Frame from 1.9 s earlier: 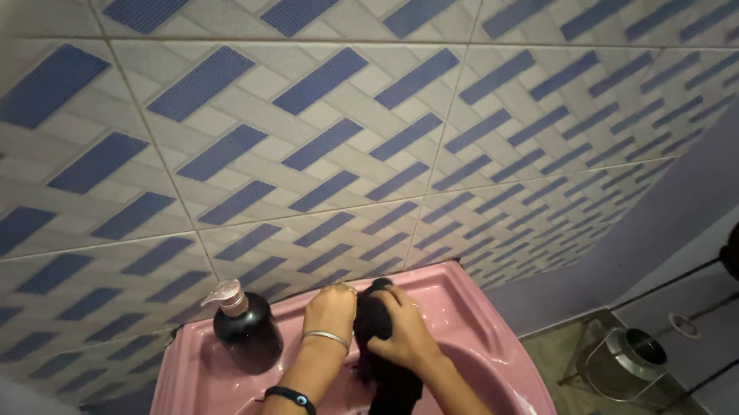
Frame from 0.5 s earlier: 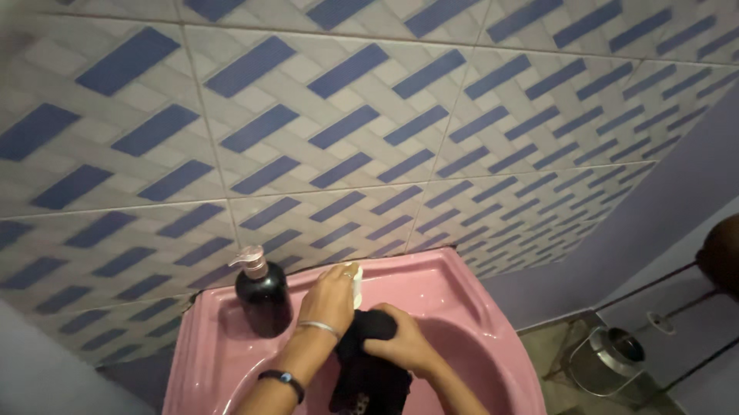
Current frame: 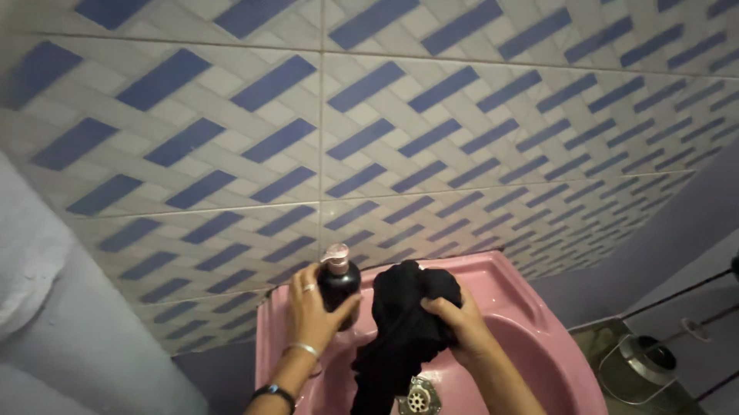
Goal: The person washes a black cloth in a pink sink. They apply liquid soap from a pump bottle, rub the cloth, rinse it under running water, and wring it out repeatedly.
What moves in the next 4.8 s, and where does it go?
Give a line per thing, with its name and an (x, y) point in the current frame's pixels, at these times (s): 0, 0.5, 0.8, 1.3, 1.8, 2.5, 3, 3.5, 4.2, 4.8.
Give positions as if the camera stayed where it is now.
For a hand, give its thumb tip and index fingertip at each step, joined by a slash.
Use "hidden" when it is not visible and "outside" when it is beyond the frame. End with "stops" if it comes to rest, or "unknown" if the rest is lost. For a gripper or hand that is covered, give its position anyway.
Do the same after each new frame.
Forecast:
black cloth: (402, 323) (362, 334) (310, 321) (346, 322) (344, 333) (368, 349) (373, 340) (374, 353) (367, 352) (351, 347)
dark soap pump bottle: (339, 288) (325, 266) (299, 255) (299, 258) (310, 253) (320, 269) (333, 275) (342, 281) (333, 291) (319, 298)
left hand: (358, 299)/(316, 266) (340, 283)/(313, 244) (319, 271)/(289, 230) (316, 273)/(288, 233) (327, 269)/(299, 227) (338, 282)/(307, 245) (349, 291)/(323, 251) (358, 298)/(331, 254) (336, 324)/(309, 258) (309, 342)/(306, 314)
right hand: (429, 302)/(426, 277) (367, 316)/(389, 286) (306, 341)/(316, 292) (338, 315)/(345, 284) (334, 326)/(335, 280) (353, 308)/(377, 282) (372, 298)/(392, 269) (367, 323)/(371, 286) (359, 332)/(382, 281) (350, 389)/(352, 336)

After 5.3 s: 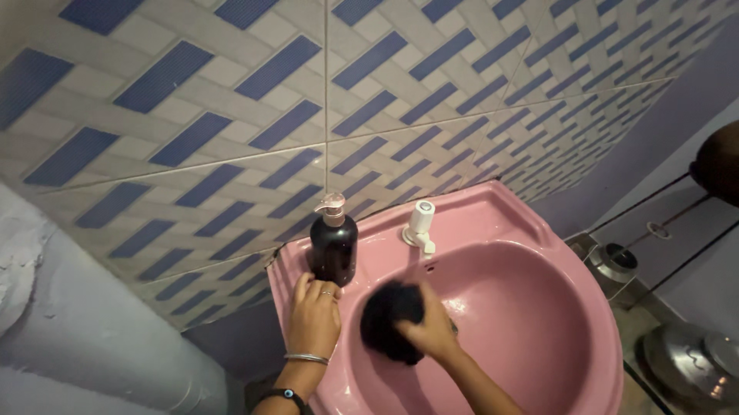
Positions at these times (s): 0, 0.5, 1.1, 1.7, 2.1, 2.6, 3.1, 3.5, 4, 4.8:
black cloth: (391, 320) (375, 361) (514, 394) (485, 394) (421, 404) (398, 393) (533, 365) (482, 388) outside (496, 387)
left hand: (333, 299)/(338, 295) (333, 301)/(337, 290) (383, 360)/(374, 332) (370, 351)/(361, 341) (372, 348)/(361, 333) (369, 346)/(362, 338) (363, 351)/(358, 341) (367, 348)/(360, 336) (366, 356)/(360, 346) (383, 370)/(387, 352)
right hand: (401, 324)/(410, 286) (372, 368)/(355, 334) (513, 399)/(484, 375) (473, 401)/(474, 352) (409, 410)/(403, 380) (383, 405)/(374, 383) (530, 376)/(529, 349) outside/(440, 399) outside outside/(466, 410)

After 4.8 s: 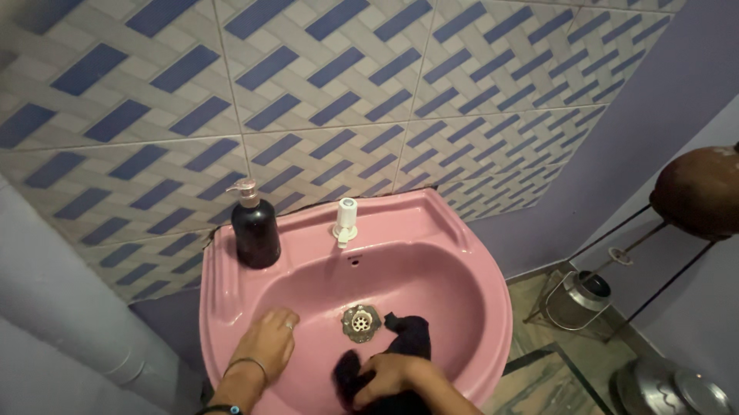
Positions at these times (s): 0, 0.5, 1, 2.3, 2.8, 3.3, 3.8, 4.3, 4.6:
black cloth: (393, 364) (398, 334) (405, 290) (326, 300) (380, 268) (380, 242) (396, 243) (397, 257) (426, 259)
left hand: (288, 336)/(296, 321) (328, 283)/(333, 257) (323, 263)/(330, 259) (326, 257)/(331, 253) (328, 247)/(336, 243) (363, 200)/(373, 189) (387, 208)/(389, 204) (389, 224)/(390, 214) (388, 222)/(393, 214)
right hand: (363, 405)/(367, 385) (424, 368)/(414, 342) (433, 290)/(411, 265) (338, 295)/(322, 275) (412, 257)/(426, 226) (365, 242)/(381, 202) (397, 219)/(416, 195) (407, 235)/(418, 225) (466, 225)/(470, 227)

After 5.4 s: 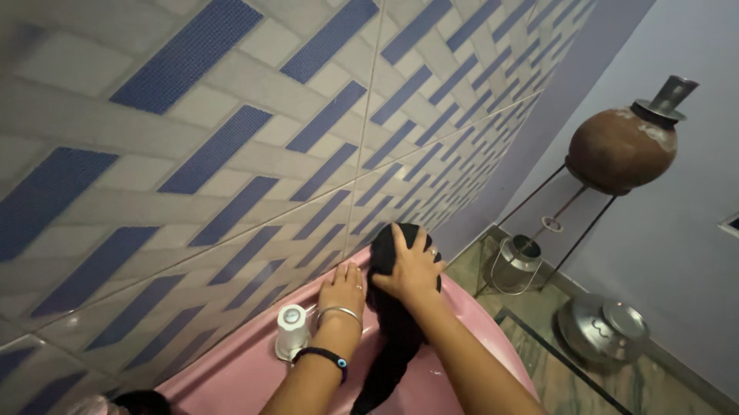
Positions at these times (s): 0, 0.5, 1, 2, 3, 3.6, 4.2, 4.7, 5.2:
black cloth: (398, 305) (412, 317) (431, 347) (405, 312) (428, 323) (482, 393) (475, 376) outside outside
left hand: (356, 297)/(361, 272) (353, 302)/(357, 269) (346, 303)/(356, 272) (351, 308)/(356, 277) (358, 312)/(362, 298) (395, 358)/(403, 326) outside/(418, 386) outside outside
right hand: (378, 283)/(397, 225) (410, 292)/(434, 242) (435, 334)/(475, 289) (383, 272)/(409, 236) (432, 305)/(461, 261) (480, 390)/(526, 339) (466, 371)/(485, 309) outside/(513, 401) outside/(505, 410)

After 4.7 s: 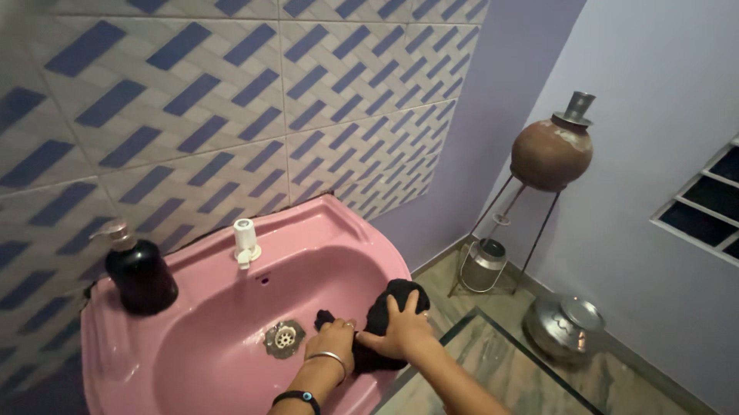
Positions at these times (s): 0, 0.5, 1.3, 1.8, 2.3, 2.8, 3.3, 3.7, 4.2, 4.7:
black cloth: (383, 323) (381, 338) outside (160, 410) (169, 397) (283, 409) (316, 406) outside (377, 335) (381, 323)
left hand: (345, 353)/(353, 323) (307, 386)/(316, 357) (144, 400)/(152, 381) (72, 406)/(78, 390) outside/(117, 391) outside outside outside (309, 389)/(309, 378) (325, 339)/(326, 319)
right hand: (361, 343)/(394, 294) (433, 356)/(387, 300) outside/(306, 400) outside/(125, 373) outside/(127, 387) outside/(300, 412) outside/(309, 409) outside (412, 354)/(396, 324) (360, 333)/(398, 284)

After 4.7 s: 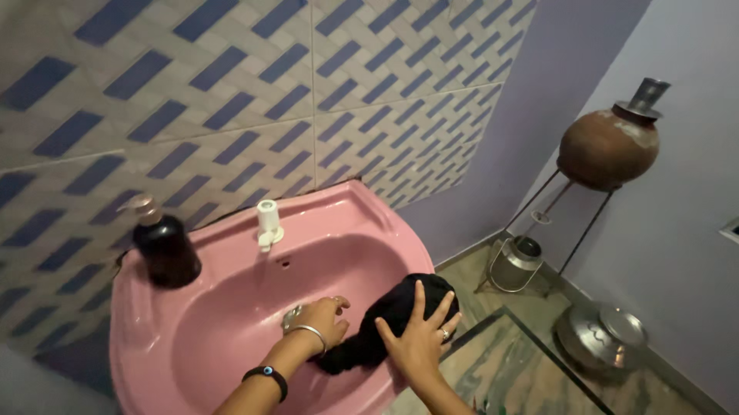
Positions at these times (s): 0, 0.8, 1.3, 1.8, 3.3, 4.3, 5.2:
black cloth: (398, 317) (386, 253) (360, 230) (364, 238) (301, 244) (326, 249) (339, 252)
left hand: (340, 327)/(343, 307) (324, 235)/(325, 236) (326, 236)/(319, 239) (325, 241)/(329, 237) (285, 218)/(288, 227) (287, 218)/(290, 225) (288, 227)/(290, 216)
right hand: (376, 325)/(418, 280) (379, 260)/(389, 211) (351, 218)/(370, 167) (365, 224)/(382, 186) (283, 260)/(276, 222) (321, 243)/(329, 208) (344, 241)/(344, 212)

